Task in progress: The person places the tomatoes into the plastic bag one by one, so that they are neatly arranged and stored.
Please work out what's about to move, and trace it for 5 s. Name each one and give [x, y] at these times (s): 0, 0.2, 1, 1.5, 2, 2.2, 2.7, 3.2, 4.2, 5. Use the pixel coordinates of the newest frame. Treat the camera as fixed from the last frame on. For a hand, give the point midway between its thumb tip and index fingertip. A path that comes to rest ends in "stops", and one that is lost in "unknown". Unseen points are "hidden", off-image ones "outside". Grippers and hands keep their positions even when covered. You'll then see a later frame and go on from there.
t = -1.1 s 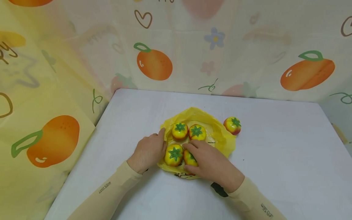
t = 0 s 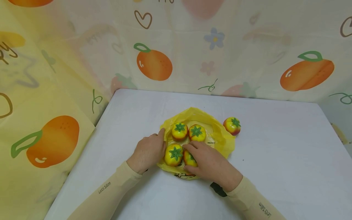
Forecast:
right hand: [180, 158] [180, 157] [194, 143] [223, 118] [225, 120] [224, 121] [224, 122] [224, 122] [224, 123] [226, 120]

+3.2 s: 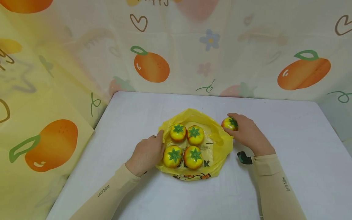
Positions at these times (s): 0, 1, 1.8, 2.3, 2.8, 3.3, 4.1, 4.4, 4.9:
yellow-red tomato with green stem: [230, 126] [230, 126] [234, 123] [229, 122] [213, 130] [206, 134] [206, 144] [207, 144] [209, 145]
right hand: [222, 122] [222, 123] [224, 120] [218, 118] [201, 127] [195, 133] [196, 142] [198, 143] [200, 145]

